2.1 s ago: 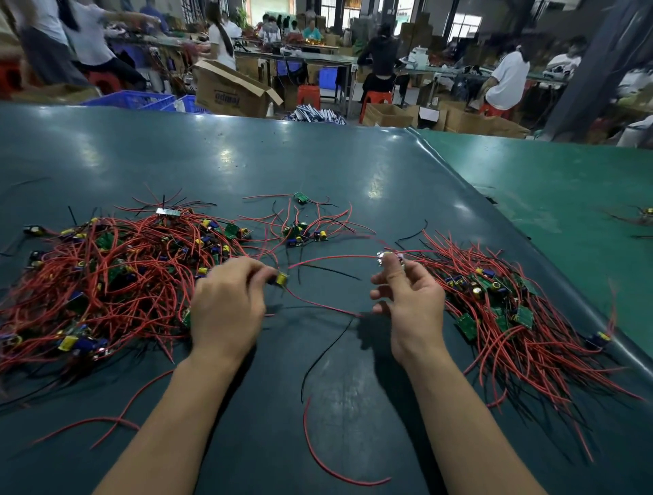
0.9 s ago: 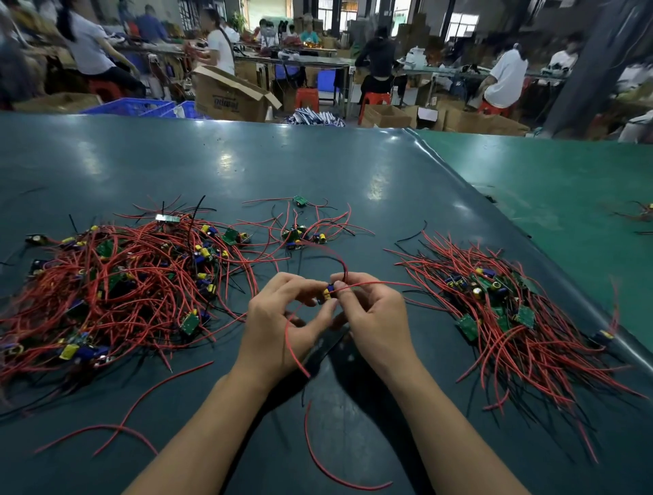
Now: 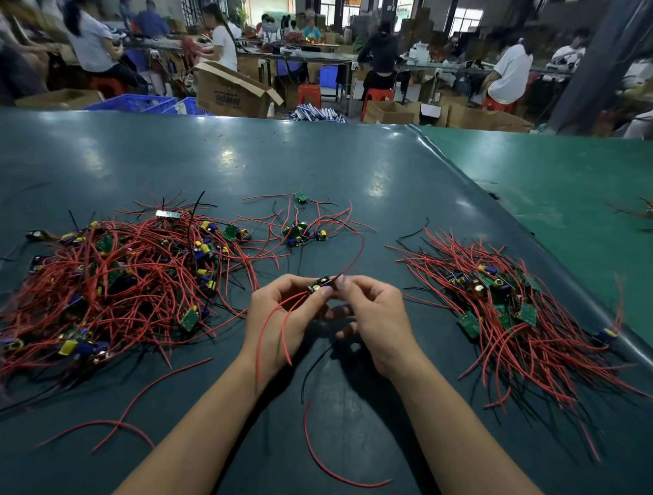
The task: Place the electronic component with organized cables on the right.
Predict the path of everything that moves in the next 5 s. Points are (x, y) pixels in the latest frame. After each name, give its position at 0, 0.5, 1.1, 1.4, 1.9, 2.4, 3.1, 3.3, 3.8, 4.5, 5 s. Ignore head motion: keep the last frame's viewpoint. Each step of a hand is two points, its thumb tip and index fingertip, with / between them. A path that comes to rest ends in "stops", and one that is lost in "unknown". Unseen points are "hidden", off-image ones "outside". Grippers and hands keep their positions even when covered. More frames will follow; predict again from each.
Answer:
green circuit board with yellow and blue parts and red and black wires: (321, 285) (324, 286) (324, 285) (332, 293) (333, 292) (327, 291) (336, 298) (328, 292) (318, 284) (327, 290) (288, 271)
left hand: (326, 291)/(321, 287) (332, 296)/(327, 294) (332, 293)/(328, 296) (339, 299)/(338, 302) (337, 299)/(336, 302) (335, 298)/(332, 300) (344, 307)/(338, 308) (340, 302)/(333, 303) (326, 290)/(320, 294) (333, 297)/(331, 298) (293, 270)/(286, 274)
right hand: (337, 280)/(326, 283) (335, 281)/(323, 292) (346, 275)/(329, 285) (361, 272)/(349, 284) (366, 267)/(360, 278) (391, 269)/(391, 265) (401, 258)/(391, 252) (415, 257)/(406, 251) (355, 261)/(341, 272) (418, 254)/(400, 262) (377, 279)/(376, 268)

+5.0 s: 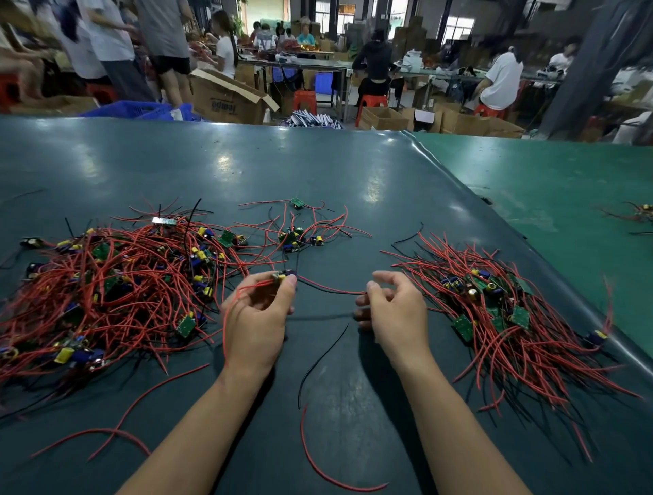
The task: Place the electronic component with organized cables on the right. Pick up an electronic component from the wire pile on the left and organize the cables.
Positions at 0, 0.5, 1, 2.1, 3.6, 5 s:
green circuit board with yellow and blue parts and red and black wires: (285, 277) (296, 277) (328, 302) (326, 319) (334, 289) hidden
left hand: (290, 275)/(283, 280) (289, 293)/(291, 272) (331, 308)/(324, 285) (336, 327)/(323, 316) (314, 303)/(316, 288) (192, 287)/(178, 281)
right hand: (372, 283)/(372, 273) (301, 311)/(304, 268) (334, 282)/(334, 285) (375, 264)/(368, 272) (325, 291)/(324, 308) (367, 278)/(353, 294)

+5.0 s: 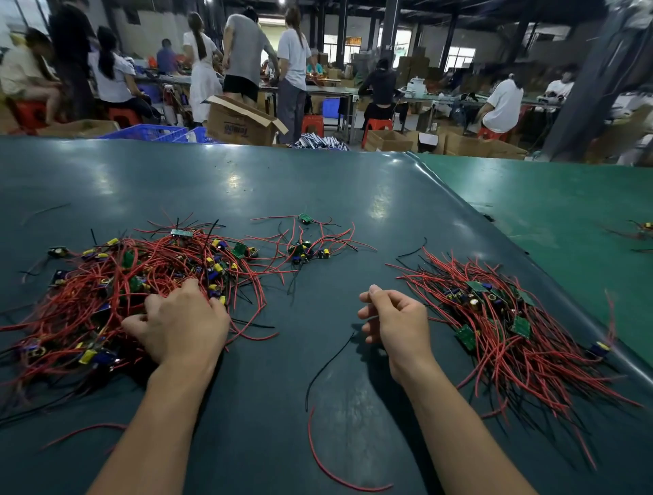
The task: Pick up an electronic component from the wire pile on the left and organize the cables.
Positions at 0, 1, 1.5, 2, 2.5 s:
small green circuit board with red and black wires: hidden (344, 283) (341, 279) (375, 268) (338, 284)
left hand: (207, 294)/(194, 288) (365, 331)/(355, 293) (330, 306)/(340, 292) (183, 268)/(140, 251) (329, 286)/(327, 298)
right hand: (373, 287)/(359, 302) (334, 294)/(333, 270) (340, 283)/(330, 267) (377, 266)/(377, 253) (343, 295)/(345, 282)

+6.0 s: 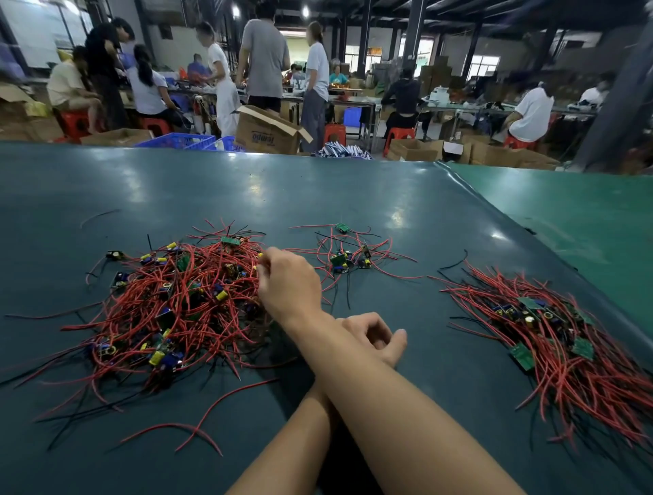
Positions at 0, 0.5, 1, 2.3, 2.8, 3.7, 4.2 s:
green circuit board with yellow and blue parts and red and black wires: hidden (285, 279) (303, 228) (372, 299) (377, 316) (382, 308) (384, 318)
right hand: (262, 262)/(265, 264) (300, 225)/(304, 214) (334, 170)/(328, 161) (403, 273)/(400, 275) (386, 304)/(382, 311) (397, 296)/(387, 308) (413, 301)/(405, 297)

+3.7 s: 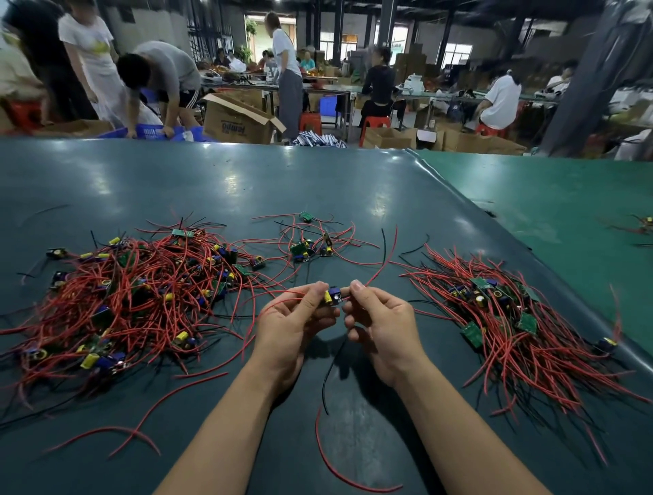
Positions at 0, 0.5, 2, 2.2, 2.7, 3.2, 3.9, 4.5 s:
green circuit board with yellow and blue parts and red and black wires: (333, 296) (336, 306) (329, 296) (320, 293) (336, 295) (326, 289) (307, 252) (330, 302)
left hand: (324, 290)/(329, 290) (339, 303)/(338, 298) (330, 296)/(331, 292) (318, 293)/(320, 289) (333, 300)/(330, 292) (324, 293)/(320, 283) (334, 255)/(312, 245) (335, 307)/(326, 295)
right hand: (348, 283)/(337, 295) (366, 287)/(358, 283) (406, 274)/(406, 271) (403, 276)/(406, 273) (344, 294)/(338, 294) (428, 269)/(419, 270) (340, 290)/(339, 269) (347, 286)/(346, 293)

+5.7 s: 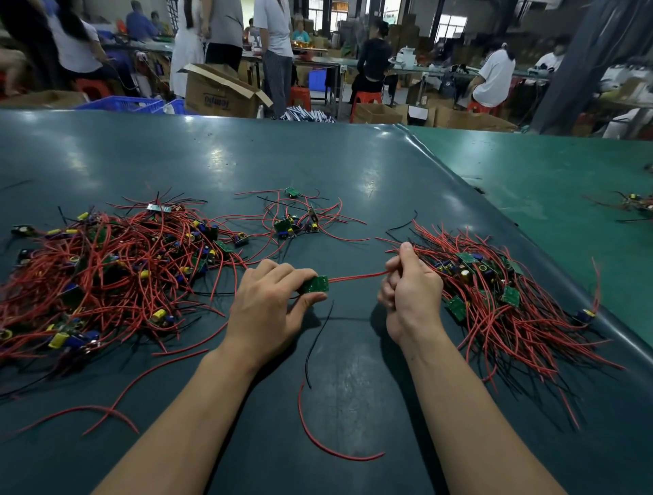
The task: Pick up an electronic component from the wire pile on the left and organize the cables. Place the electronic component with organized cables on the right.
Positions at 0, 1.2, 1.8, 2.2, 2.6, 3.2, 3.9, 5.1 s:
green circuit board with yellow and blue parts and red and black wires: (315, 285) (371, 253) hidden hidden hidden hidden hidden hidden
left hand: (324, 291)/(311, 279) (273, 260)/(270, 259) (192, 260)/(163, 248) (160, 270)/(135, 263) (155, 266)/(140, 249) (162, 282)/(141, 265) (147, 247)/(128, 231) (183, 234)/(92, 229)
right hand: (403, 244)/(389, 267) (369, 243)/(365, 262) (404, 243)/(391, 254) (360, 265)/(357, 272) (378, 261)/(373, 265) (383, 263)/(378, 266) (381, 259)/(376, 261) (360, 249)/(353, 246)

